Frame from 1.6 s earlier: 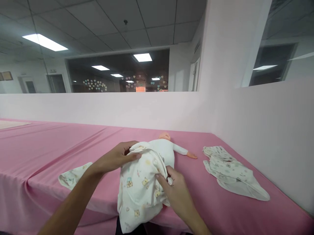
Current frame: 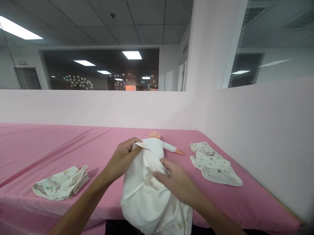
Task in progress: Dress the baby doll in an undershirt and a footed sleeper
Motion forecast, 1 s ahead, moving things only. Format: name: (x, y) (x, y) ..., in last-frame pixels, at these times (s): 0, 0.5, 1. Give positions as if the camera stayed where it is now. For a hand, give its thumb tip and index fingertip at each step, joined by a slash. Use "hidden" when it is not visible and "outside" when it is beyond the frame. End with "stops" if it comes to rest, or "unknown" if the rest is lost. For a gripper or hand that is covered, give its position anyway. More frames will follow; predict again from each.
white printed baby undershirt: (150, 193) (150, 198) (146, 203)
left hand: (144, 143)/(144, 149) (127, 154)/(128, 156) (150, 167)/(155, 169)
right hand: (155, 170)/(154, 171) (168, 176)/(177, 185) (162, 171)/(159, 169)

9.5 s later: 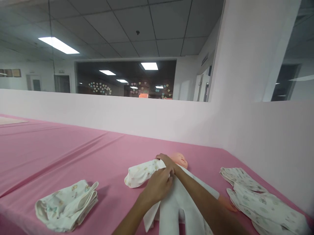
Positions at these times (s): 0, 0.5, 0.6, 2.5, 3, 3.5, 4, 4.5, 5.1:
white printed baby undershirt: (159, 178) (167, 182) (170, 182) (173, 193) (175, 192) (178, 192) (178, 191) (173, 190) (172, 194)
baby doll with white cloth body: (177, 195) (184, 197) (185, 200) (167, 193) (165, 193) (166, 193) (167, 194) (171, 197) (171, 197)
left hand: (169, 179)/(175, 176) (171, 193)/(175, 189) (174, 190)/(178, 187) (208, 186)/(205, 178) (205, 191)/(200, 187) unknown
right hand: (157, 158)/(159, 159) (171, 166)/(168, 167) (181, 173)/(179, 177) (202, 179)/(204, 179) (217, 182)/(217, 182) (209, 193)/(208, 183) (208, 193)/(208, 197) (205, 199)/(208, 206) (177, 178)/(180, 179)

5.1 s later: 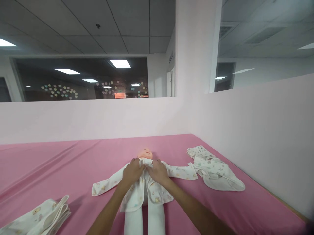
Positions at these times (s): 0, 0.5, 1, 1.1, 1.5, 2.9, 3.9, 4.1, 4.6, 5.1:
left hand: (142, 164)/(139, 163) (143, 159)/(143, 161) (142, 156)/(143, 159) (143, 157)/(143, 159) (143, 159)/(143, 160) (141, 157)/(141, 162) (139, 166)/(141, 170) (140, 164)/(141, 170) (141, 166)/(142, 170) (141, 169)/(141, 173)
right hand: (149, 166)/(152, 166) (148, 154)/(148, 158) (148, 155)/(145, 158) (147, 155)/(145, 157) (146, 157)/(143, 158) (144, 160)/(143, 157) (151, 166)/(148, 167) (150, 164)/(146, 163) (146, 164)/(143, 163) (143, 169)/(139, 166)

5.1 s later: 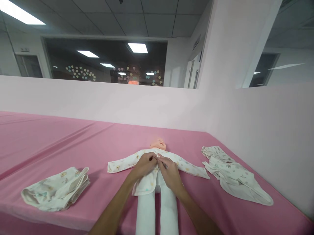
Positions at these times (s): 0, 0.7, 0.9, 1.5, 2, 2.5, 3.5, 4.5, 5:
white printed baby undershirt: (157, 168) (159, 164) (159, 164) (160, 163) (159, 165) (160, 164) (159, 170) (166, 152) (164, 148)
baby doll with white cloth body: (158, 172) (158, 172) (158, 172) (158, 172) (158, 172) (158, 172) (158, 172) (164, 158) (163, 156)
left hand: (156, 159)/(156, 163) (156, 170)/(157, 167) (153, 175)/(156, 174) (154, 171)/(156, 176) (154, 172)/(157, 177) (157, 169)/(154, 178) (144, 160)/(142, 167) (158, 144)/(154, 144) (152, 164)/(152, 161)
right hand: (159, 160)/(154, 156) (166, 171)/(164, 166) (164, 177)/(164, 172) (166, 168)/(162, 171) (163, 171)/(159, 174) (162, 175)/(156, 176) (174, 168)/(173, 172) (173, 152)/(173, 148) (181, 171)/(181, 174)

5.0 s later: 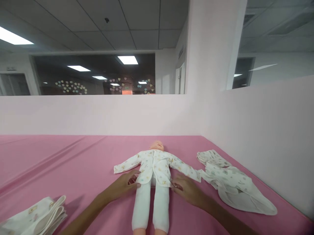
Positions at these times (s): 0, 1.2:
left hand: (139, 182)/(141, 178) (73, 211)/(77, 204)
right hand: (173, 185)/(173, 189) (167, 166)/(166, 166)

